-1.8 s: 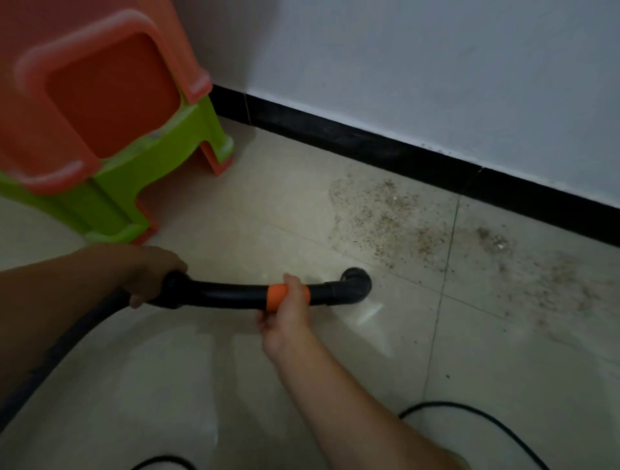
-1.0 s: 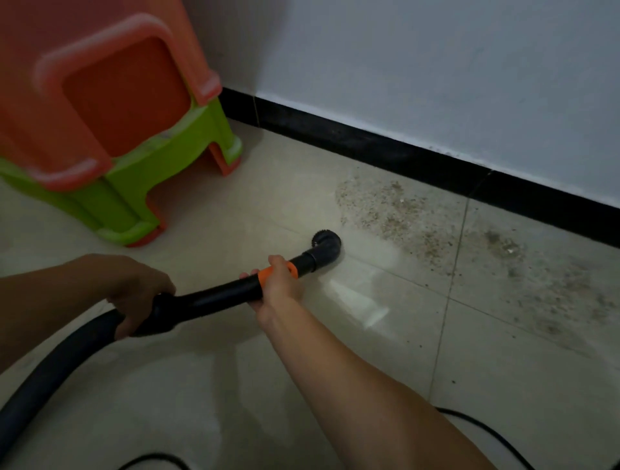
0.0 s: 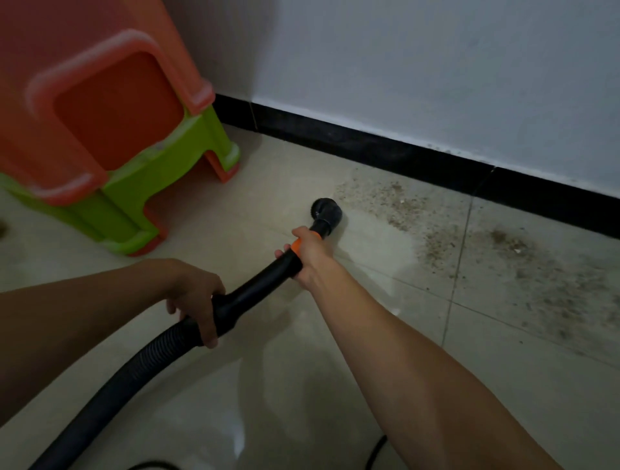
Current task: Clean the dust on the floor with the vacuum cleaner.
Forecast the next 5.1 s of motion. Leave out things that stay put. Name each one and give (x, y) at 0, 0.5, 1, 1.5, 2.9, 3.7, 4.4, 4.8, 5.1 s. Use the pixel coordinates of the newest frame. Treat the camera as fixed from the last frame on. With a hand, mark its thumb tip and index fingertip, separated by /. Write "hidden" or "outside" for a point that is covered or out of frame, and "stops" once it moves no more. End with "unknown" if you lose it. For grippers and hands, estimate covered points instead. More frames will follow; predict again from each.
black vacuum hose wand with orange collar: (263, 282) (327, 274) (300, 265) (256, 284) (336, 255) (327, 225) (245, 314) (287, 317) (335, 325)
left hand: (210, 348)/(218, 313) (279, 324)/(278, 298) (247, 311)/(248, 283) (184, 343)/(201, 312) (295, 292)/(292, 274) (303, 267)/(294, 252) (205, 398)/(200, 361) (220, 362)/(233, 339) (265, 351)/(283, 330)
right hand: (287, 235)/(291, 240) (352, 229)/(355, 235) (328, 225)/(329, 230) (286, 238)/(289, 247) (367, 212)/(365, 219) (344, 178)/(343, 184) (268, 248)/(268, 262) (302, 285)/(309, 290) (361, 295)/(363, 301)

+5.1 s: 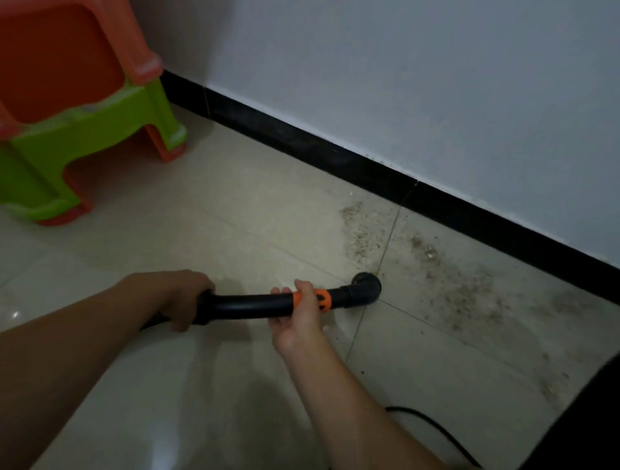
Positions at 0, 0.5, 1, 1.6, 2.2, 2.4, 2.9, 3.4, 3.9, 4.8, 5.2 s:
black vacuum hose wand with orange collar: (257, 306) (169, 354) (247, 322) (309, 306) (289, 317) (278, 306) (331, 296) (309, 274) (322, 257) (275, 218) (275, 242)
left hand: (181, 328)/(204, 309) (75, 357)/(95, 344) (136, 349)/(173, 325) (257, 365)/(261, 328) (234, 378)/(239, 348) (225, 373)/(228, 346) (288, 346)/(286, 317) (271, 321)/(271, 296) (297, 307)/(290, 285) (256, 262)/(248, 245) (247, 283)/(247, 263)
right hand: (284, 279)/(286, 285) (202, 330)/(193, 339) (283, 301)/(276, 308) (330, 266)/(335, 270) (319, 272)/(320, 279) (304, 258)/(306, 265) (354, 257)/(355, 262) (336, 237)/(338, 242) (338, 217)/(339, 221) (288, 181)/(291, 186) (297, 202)/(300, 208)

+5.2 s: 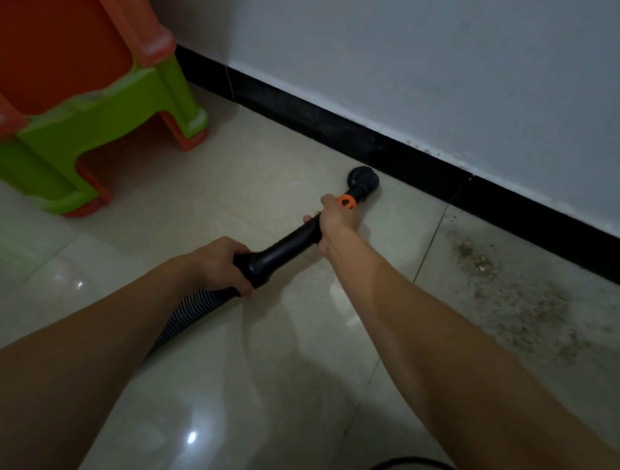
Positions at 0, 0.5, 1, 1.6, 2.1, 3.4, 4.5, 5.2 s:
black vacuum hose wand with orange collar: (290, 246) (311, 305) (292, 348) (401, 395) (350, 353) (407, 314) (383, 266) (384, 375)
left hand: (253, 295)/(256, 270) (228, 321)/(258, 300) (201, 335)/(241, 326) (313, 392)/(338, 360) (270, 372)/(290, 340) (360, 365)/(359, 325) (344, 321)/(340, 293) (299, 359)/(331, 335)
right hand: (319, 199)/(322, 206) (347, 279)/(346, 290) (331, 339)/(322, 337) (448, 382)/(442, 386) (393, 330)/(391, 336) (436, 271)/(437, 274) (398, 226)/(404, 231) (436, 369)/(427, 376)

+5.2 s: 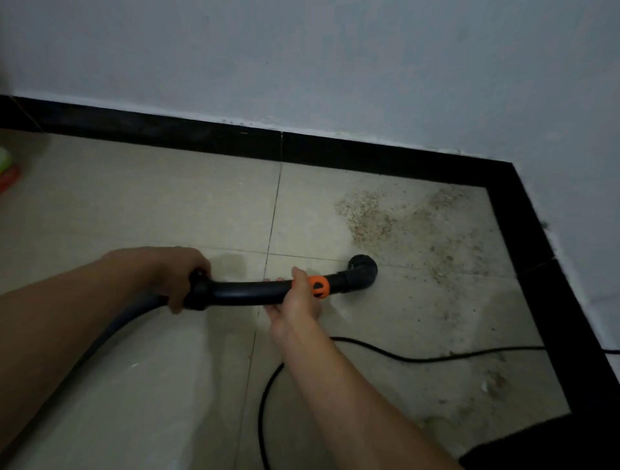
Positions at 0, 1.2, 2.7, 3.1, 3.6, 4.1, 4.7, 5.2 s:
black vacuum hose wand with orange collar: (252, 293) (285, 240) (353, 229) (327, 222) (237, 232) (116, 329) (156, 311) (270, 265)
left hand: (173, 311)/(202, 286) (247, 282)/(245, 261) (328, 263)/(322, 244) (307, 260)/(297, 243) (215, 287)/(207, 259) outside/(45, 359) (76, 336)/(93, 318) (207, 301)/(221, 272)
right hand: (285, 270)/(285, 279) (300, 205)/(307, 212) (363, 198)/(366, 205) (334, 191)/(339, 195) (242, 193)/(249, 199) (140, 292)/(149, 295) (186, 279)/(183, 285) (295, 230)/(296, 237)

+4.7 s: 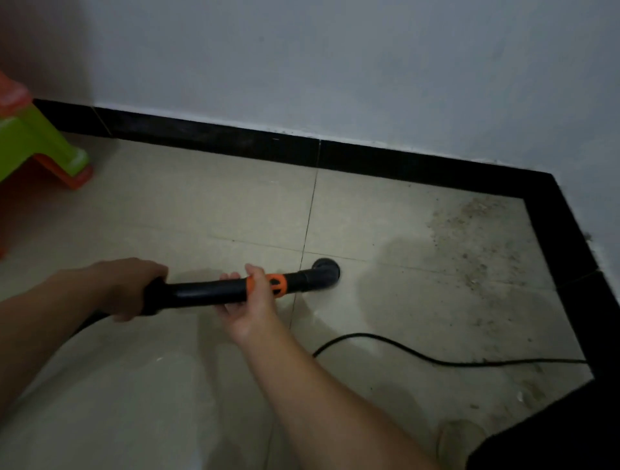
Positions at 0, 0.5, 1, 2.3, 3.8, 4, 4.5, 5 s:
black vacuum hose wand with orange collar: (208, 293) (309, 259) (283, 300) (413, 241) (349, 257) (373, 268) (595, 145) (606, 73)
left hand: (142, 309)/(156, 295) (253, 287)/(265, 263) (242, 299)/(242, 285) (383, 274)/(381, 246) (308, 303)/(308, 278) (291, 325)/(295, 302) (463, 175)/(422, 169) (380, 9)/(367, 32)
right hand: (236, 266)/(232, 272) (333, 228)/(334, 235) (315, 283)/(305, 290) (429, 211)/(435, 214) (350, 231)/(355, 236) (374, 236)/(382, 241) (553, 115)/(569, 116) (573, 83)/(583, 74)

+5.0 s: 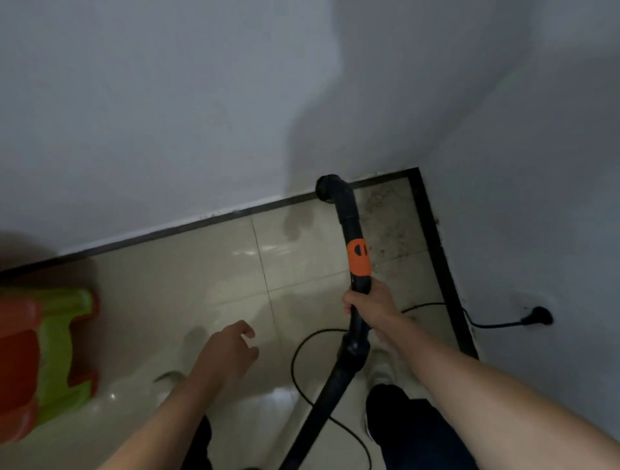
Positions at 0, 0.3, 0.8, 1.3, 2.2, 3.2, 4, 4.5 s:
black vacuum hose wand with orange collar: (360, 289) (337, 292) (276, 318) (292, 338) (323, 284) (328, 249) (373, 232) (354, 240)
left hand: (253, 348)/(252, 337) (257, 275)/(254, 275) (310, 263)/(304, 257) (343, 285)/(338, 283) (329, 255)/(328, 255) (305, 230)/(312, 216) stops
right hand: (346, 302)/(349, 296) (322, 298)/(330, 294) (260, 322)/(272, 322) (251, 402)/(269, 386) (331, 334)/(351, 319) (321, 258)/(330, 255) (363, 240)/(373, 238) (343, 248)/(352, 246)

